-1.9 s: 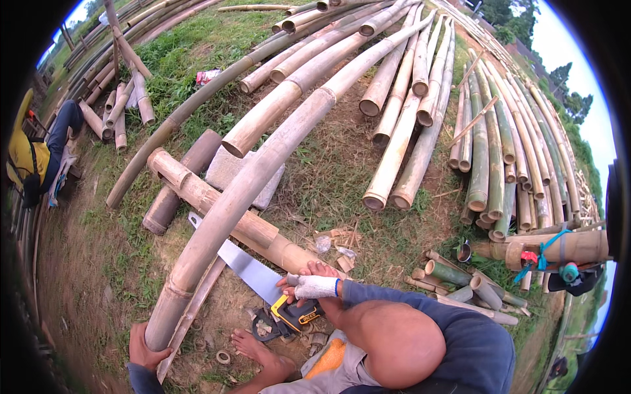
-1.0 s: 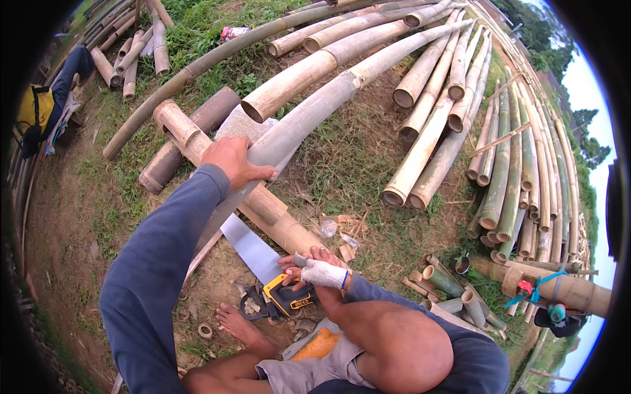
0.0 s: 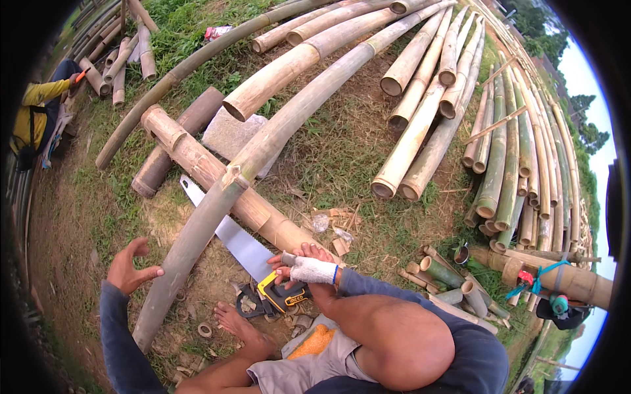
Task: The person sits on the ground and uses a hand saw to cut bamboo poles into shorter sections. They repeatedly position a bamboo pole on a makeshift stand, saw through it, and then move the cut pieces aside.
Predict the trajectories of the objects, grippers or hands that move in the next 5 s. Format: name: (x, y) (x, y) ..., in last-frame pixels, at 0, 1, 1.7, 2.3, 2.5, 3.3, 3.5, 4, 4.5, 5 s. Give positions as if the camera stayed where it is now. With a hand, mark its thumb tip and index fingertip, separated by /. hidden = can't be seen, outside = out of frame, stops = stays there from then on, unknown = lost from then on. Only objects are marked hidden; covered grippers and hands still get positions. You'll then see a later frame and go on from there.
long bamboo pole: (266, 143) (241, 150) (285, 123) (225, 167) (219, 176) (216, 182) (188, 219) (172, 250) stops
short bamboo block: (251, 207) (251, 207) (251, 207) (251, 207) (251, 207) (199, 167) (205, 167) (215, 157) (181, 194) (181, 194)
left hand: (162, 277)/(143, 240) (135, 343)/(113, 312) (203, 241)/(188, 215) (139, 316)/(122, 297) (140, 323)/(119, 305) (140, 326)/(122, 312) (143, 323)/(125, 310) (150, 316)/(119, 304) (153, 329)/(138, 340) (148, 329)/(158, 325)
right hand: (280, 276)/(289, 263) (281, 272)/(272, 266) (281, 267)/(275, 260) (282, 267)/(275, 257) (280, 265)/(277, 246) (235, 204)/(240, 173) (248, 204)/(253, 174) (255, 199)/(267, 171) (211, 213)/(198, 193) (221, 274)/(193, 266)

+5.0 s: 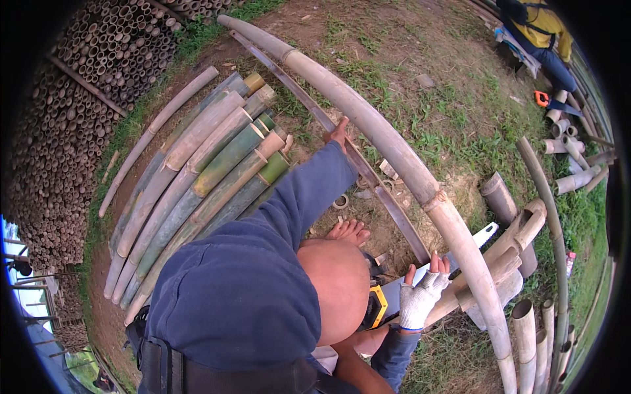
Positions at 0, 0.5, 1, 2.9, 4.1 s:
split bamboo strip: (335, 133) (309, 118) (300, 98) (365, 110) (368, 103)
hand saw with yellow and black handle: (394, 294) (394, 294) (394, 294) (394, 294) (378, 303)
left hand: (342, 118)/(342, 131) (304, 95)/(309, 103) (277, 61)/(294, 64) (420, 187)/(434, 166) (426, 191)/(438, 165)
right hand: (415, 269)/(436, 251) (392, 263)/(411, 238) (404, 251)/(421, 229) (404, 332)/(422, 311) (317, 322)/(342, 319)

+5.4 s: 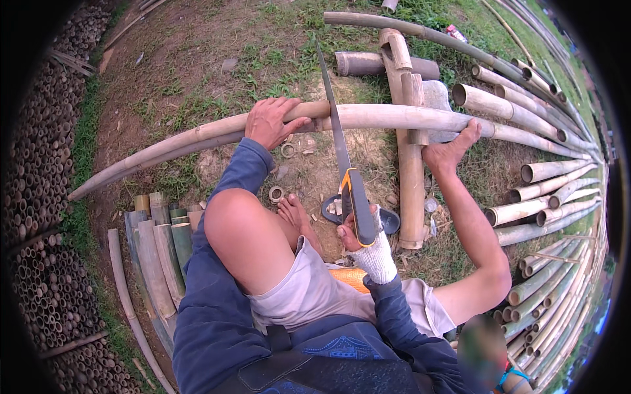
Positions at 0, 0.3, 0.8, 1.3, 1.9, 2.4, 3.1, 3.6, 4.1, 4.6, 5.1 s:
long bamboo pole: (385, 116) (385, 116) (385, 116) (385, 116) (378, 115) (389, 127) (392, 120) stops
split bamboo strip: (212, 130) (212, 130) (204, 130) (207, 141) (241, 180) stops
hand saw with yellow and black handle: (344, 163) (339, 154) (341, 147) (344, 142) (349, 144) (357, 149) (373, 152) (378, 185) (372, 127) (371, 122) (377, 194)
left hand: (308, 121)/(297, 101) (308, 120)/(296, 101) (309, 120)/(297, 101) (304, 139)/(294, 119) (239, 147)/(229, 118) (247, 152)/(245, 127) (257, 145)/(256, 118) stops
right hand: (335, 225)/(350, 203) (330, 220)/(341, 199) (332, 215)/(345, 197) (340, 201)/(351, 186) (353, 200)/(361, 184) (356, 208)/(368, 192) (369, 210)/(383, 194) (376, 255)/(394, 233) (372, 186)/(387, 166) (370, 179)/(386, 159) (374, 254)/(390, 229)

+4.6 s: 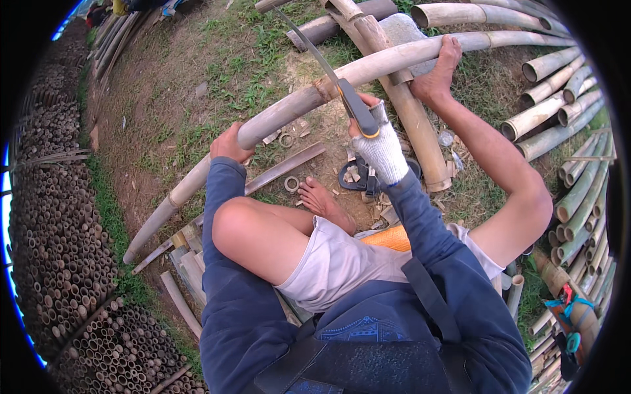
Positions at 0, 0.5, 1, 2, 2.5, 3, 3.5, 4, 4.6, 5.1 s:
hand saw with yellow and black handle: (337, 83) (374, 148) (387, 176) (354, 111) (333, 80) (335, 83) (373, 144) (390, 177) (390, 183) (380, 161)
right hand: (358, 137)/(365, 112) (391, 211)/(398, 180) (407, 252)/(421, 220) (375, 170)/(379, 142) (353, 128)/(356, 101) (360, 137)/(362, 110) (393, 200)/(399, 172) (412, 246)/(421, 217) (411, 254)/(421, 223) (401, 222)/(409, 195)

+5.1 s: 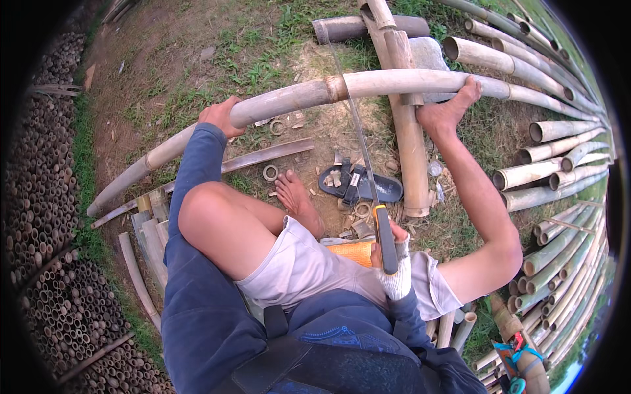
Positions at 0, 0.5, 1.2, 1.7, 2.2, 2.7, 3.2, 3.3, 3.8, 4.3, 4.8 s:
long bamboo pole: (383, 83) (389, 83) (384, 81) (384, 83) (384, 83) (383, 81) (386, 81) (386, 80) (387, 80) (387, 80) (447, 85)
hand saw with yellow and black handle: (370, 175) (351, 106) (365, 165) (356, 121) (356, 122) (369, 185) (366, 183) (368, 178) (364, 191) (365, 179) (356, 153)
left hand: (242, 130)/(239, 104) (243, 128)/(239, 103) (243, 129)/(239, 105) (243, 129)/(239, 103) (308, 112)/(306, 64) (338, 106)/(327, 77) (335, 105)/(324, 79) (334, 104)/(324, 79) (334, 105)/(323, 79) (333, 103)/(325, 77) (328, 115)/(321, 94)
right hand: (375, 241)/(389, 216) (357, 165)/(367, 141) (370, 225)/(382, 200) (360, 182)/(371, 158) (360, 177)/(370, 152) (372, 249)/(387, 225) (371, 251)/(383, 227) (371, 244)/(384, 220) (370, 254)/(381, 230) (369, 241)/(380, 219) (359, 205)/(368, 181)

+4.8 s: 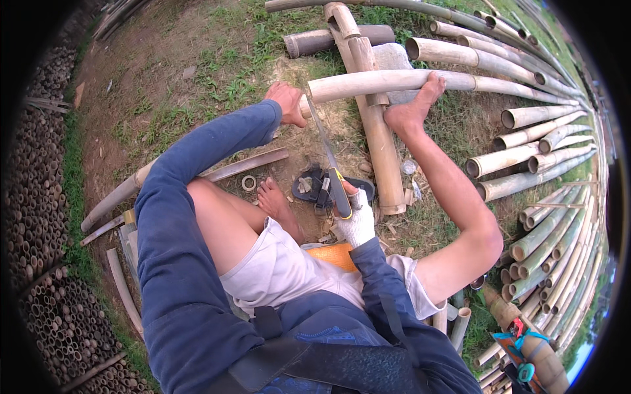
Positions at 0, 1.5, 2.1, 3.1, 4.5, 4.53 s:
long bamboo pole: (419, 80) (419, 80) (419, 80) (419, 80) (451, 86) (452, 85)
cut bamboo section: (138, 181) (173, 150) (163, 298) (161, 343) hidden hidden
hand saw with yellow and black handle: (329, 158) (318, 174) stops
left hand: (299, 123)/(293, 104) (135, 157)/(147, 158) (151, 329)/(158, 313) (175, 381)/(180, 371) (326, 110)/(324, 71) (334, 112)/(331, 73)
right hand: (334, 206)/(341, 182) (384, 80)/(428, 72) (172, 64)/(178, 69) (96, 280)/(98, 267) (381, 187)/(381, 180) (378, 186)/(378, 180)

